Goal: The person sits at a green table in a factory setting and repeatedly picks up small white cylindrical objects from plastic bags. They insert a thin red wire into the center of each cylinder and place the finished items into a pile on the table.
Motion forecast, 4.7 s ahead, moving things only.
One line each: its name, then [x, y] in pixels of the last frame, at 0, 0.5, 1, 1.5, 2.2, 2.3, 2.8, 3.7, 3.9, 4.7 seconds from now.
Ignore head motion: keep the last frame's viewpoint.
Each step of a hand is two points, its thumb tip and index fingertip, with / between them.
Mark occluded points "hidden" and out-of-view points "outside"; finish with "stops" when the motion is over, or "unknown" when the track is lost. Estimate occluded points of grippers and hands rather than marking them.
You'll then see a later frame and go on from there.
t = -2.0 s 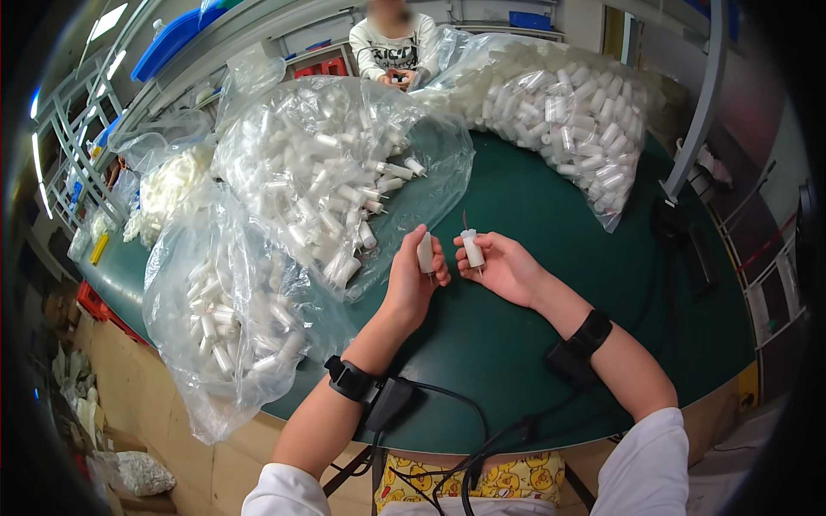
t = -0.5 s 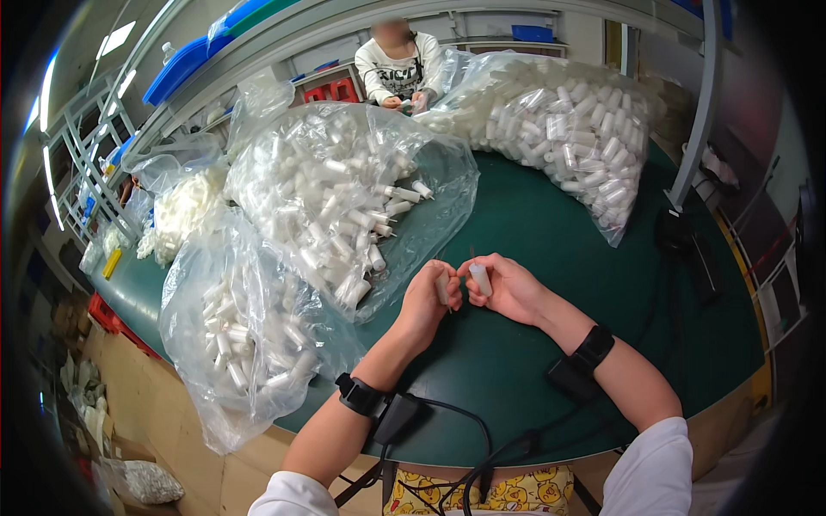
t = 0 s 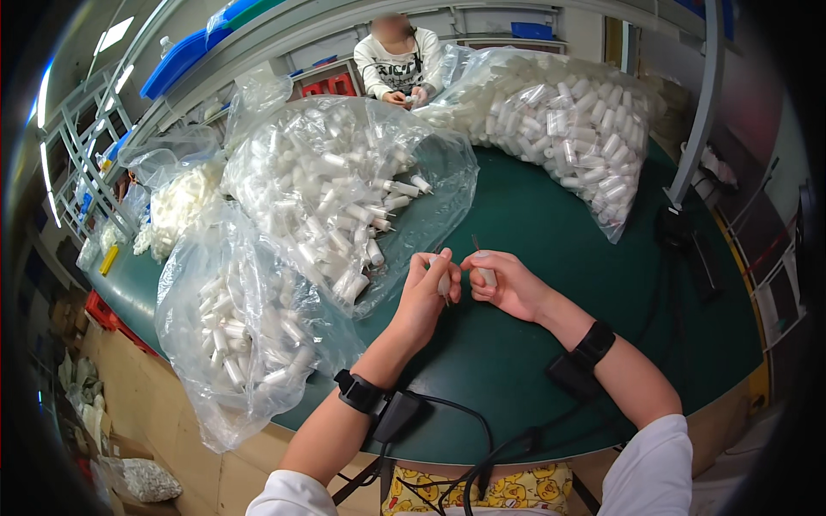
left hand: [445, 251]/[449, 264] [450, 259]/[450, 272] [450, 257]/[449, 268] [444, 250]/[447, 259] [450, 264]/[442, 284] [453, 265]/[446, 284] [437, 262]/[449, 261] [435, 259]/[454, 258] [438, 258]/[456, 260] [431, 254]/[454, 247]
right hand: [481, 252]/[470, 268] [484, 254]/[497, 276] [485, 248]/[490, 264] [492, 234]/[479, 263] [484, 258]/[469, 275] [485, 253]/[468, 271] [498, 231]/[477, 261] [492, 247]/[470, 260] [494, 246]/[468, 259] [497, 244]/[474, 255]

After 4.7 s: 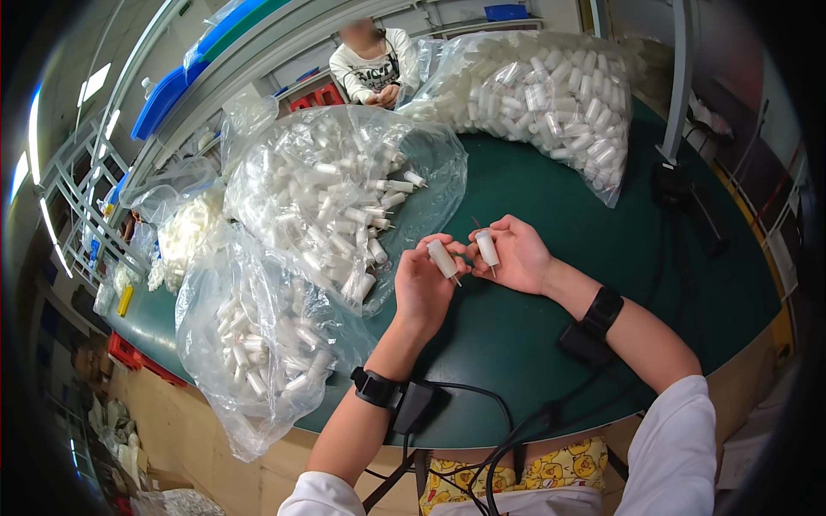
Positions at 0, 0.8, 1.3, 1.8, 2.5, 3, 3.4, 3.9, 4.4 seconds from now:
white cylinder with wire: [443, 259] [455, 241] [457, 226] [231, 312] hidden hidden hidden hidden hidden
white cylinder with wire: [487, 249] [474, 239] [471, 219] [241, 302] hidden hidden hidden hidden hidden
white cylinder with wire: hidden hidden hidden hidden hidden hidden [404, 204] [460, 217] [439, 247]
white cylinder with wire: hidden hidden hidden hidden hidden hidden [414, 193] [467, 211] [476, 240]
left hand: [428, 244]/[450, 234] [443, 240]/[447, 224] [439, 231]/[449, 227] [462, 243]/[470, 239] [459, 246]/[468, 245] [459, 244]/[463, 243] [468, 248]/[472, 247] [460, 230]/[454, 226] [422, 236]/[440, 240]
right hand: [492, 225]/[472, 239] [480, 231]/[462, 229] [461, 224]/[463, 212] [228, 313]/[253, 299] [409, 230]/[408, 186] [401, 226]/[402, 199] [413, 206]/[417, 188] [447, 227]/[465, 224] [471, 239]/[462, 235]

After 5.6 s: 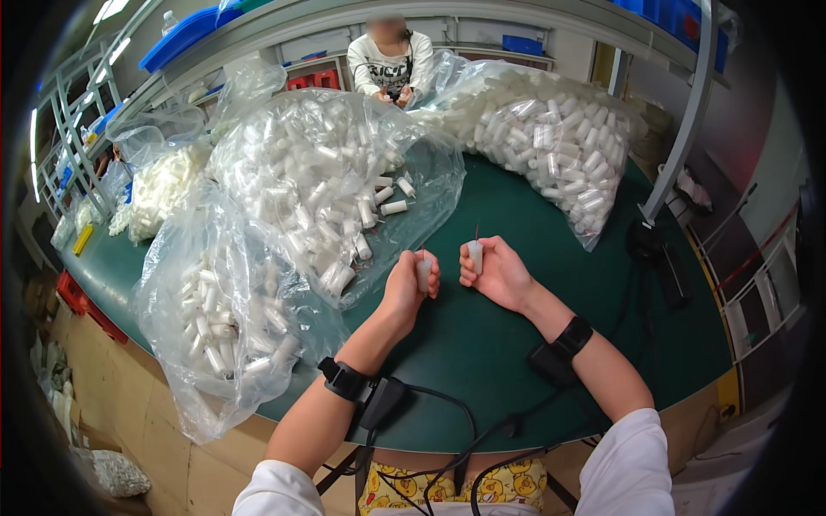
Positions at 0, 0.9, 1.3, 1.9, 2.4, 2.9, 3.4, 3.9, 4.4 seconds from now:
white cylinder with wire: [423, 273] [430, 277] [434, 261] [432, 266] [430, 271] [431, 276] [433, 277] stops
white cylinder with wire: [475, 257] [479, 264] [479, 251] [487, 260] stops
left hand: [420, 256]/[432, 269] [429, 260]/[440, 268] [437, 247]/[438, 260] [443, 267]/[453, 265] [448, 260]/[444, 264] [450, 274]/[454, 265] [454, 273]/[456, 273] [454, 270]/[457, 275] [434, 259]/[450, 265]

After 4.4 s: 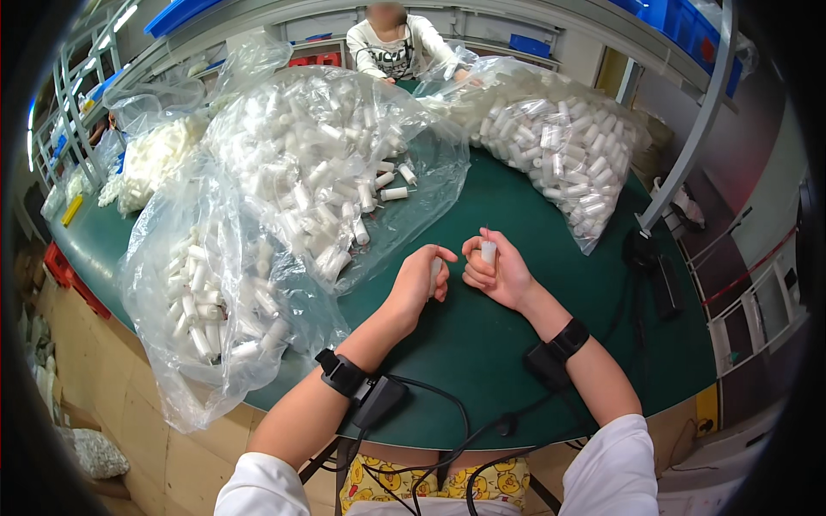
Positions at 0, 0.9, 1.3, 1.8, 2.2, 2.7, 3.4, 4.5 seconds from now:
white cylinder with wire: [435, 272] [458, 251] [338, 277] [211, 290] [211, 290] [211, 290] hidden hidden
white cylinder with wire: [488, 254] [482, 238] [352, 267] hidden hidden hidden hidden hidden
white cylinder with wire: [394, 193] [394, 193] [394, 193] [394, 193] [394, 193] [397, 191] [413, 230] [437, 255]
white cylinder with wire: [407, 173] [407, 173] [407, 173] [407, 173] [407, 173] [402, 175] [424, 219] [470, 245]
left hand: [434, 250]/[450, 257] [431, 229]/[440, 239] [448, 263]/[456, 259] [463, 278]/[469, 266] [460, 257]/[467, 263] [452, 258]/[460, 265] [431, 231]/[441, 230] [444, 250]/[452, 248]
right hand: [483, 235]/[465, 250] [467, 237]/[465, 242] [327, 250]/[336, 278] [227, 255]/[226, 244] [423, 188]/[424, 173] [396, 201]/[407, 184] [416, 239]/[441, 229] [476, 241]/[463, 240]

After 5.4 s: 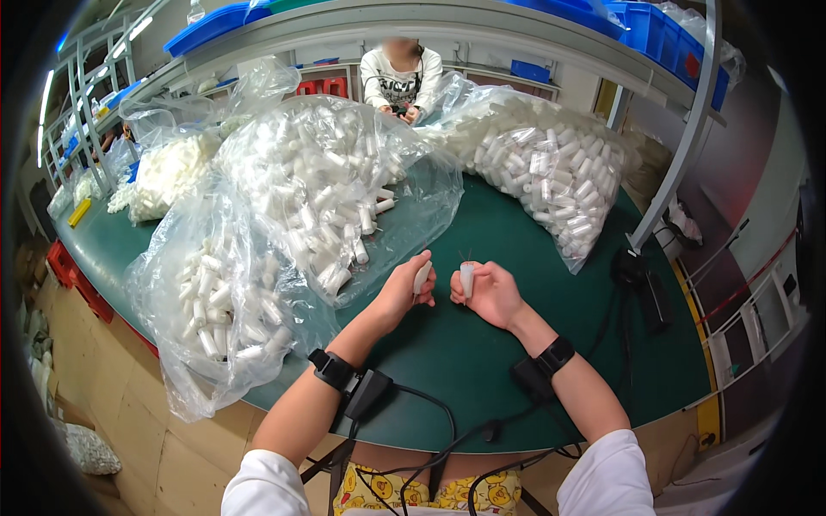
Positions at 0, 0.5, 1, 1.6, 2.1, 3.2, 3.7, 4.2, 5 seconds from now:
white cylinder with wire: [422, 276] [421, 278] hidden hidden [438, 282] [425, 278] hidden hidden [428, 279]
left hand: [426, 259]/[431, 277] [423, 256]/[429, 277] [439, 271]/[426, 291] [448, 269]/[432, 292] [452, 276]/[459, 290] [449, 269]/[447, 290] [449, 275]/[441, 293] [449, 284]/[441, 286] [442, 266]/[434, 266]
right hand: [472, 266]/[464, 274] [465, 268]/[441, 271] [467, 262]/[455, 284] [470, 262]/[455, 273] [475, 255]/[449, 269] [489, 256]/[485, 281] [489, 255]/[484, 276] [481, 267]/[451, 252] [478, 255]/[454, 266]

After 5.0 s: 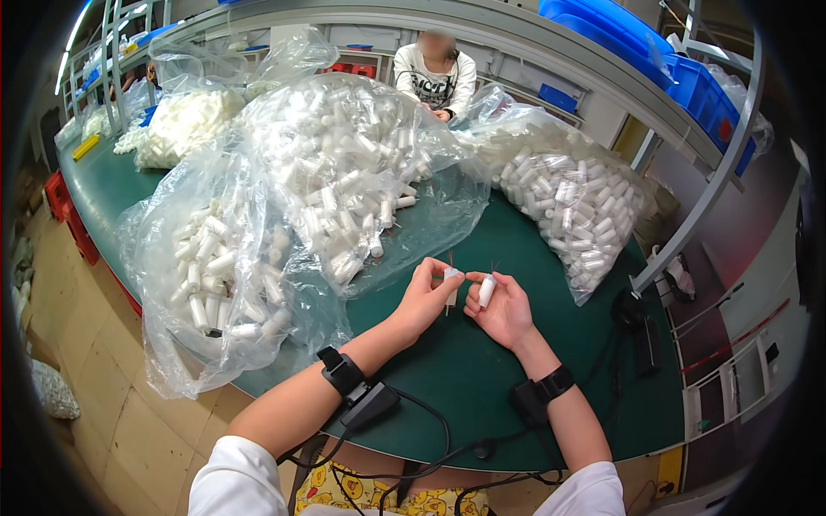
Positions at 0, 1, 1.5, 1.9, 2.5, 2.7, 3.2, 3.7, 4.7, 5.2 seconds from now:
white cylinder with wire: [450, 286] [459, 283] [484, 255] [377, 275] [196, 249] [201, 261] hidden hidden hidden hidden
white cylinder with wire: [487, 292] [483, 290] [504, 274] [420, 270] [234, 236] [225, 249] hidden hidden hidden hidden
left hand: [460, 275]/[450, 273] [463, 272]/[456, 268] [448, 259]/[448, 270] [448, 271]/[453, 272] [449, 274]/[453, 282] [451, 276]/[455, 283] [450, 276]/[454, 283] [450, 280]/[455, 285] [443, 281]/[448, 289] unknown
right hand: [496, 271]/[470, 277] [474, 289]/[464, 279] [504, 267]/[496, 262] [411, 274]/[401, 270] [210, 246]/[222, 252] [210, 261]/[225, 249] [357, 168]/[331, 157] [722, 437]/[749, 385] [697, 389]/[695, 346] [703, 383]/[693, 341]

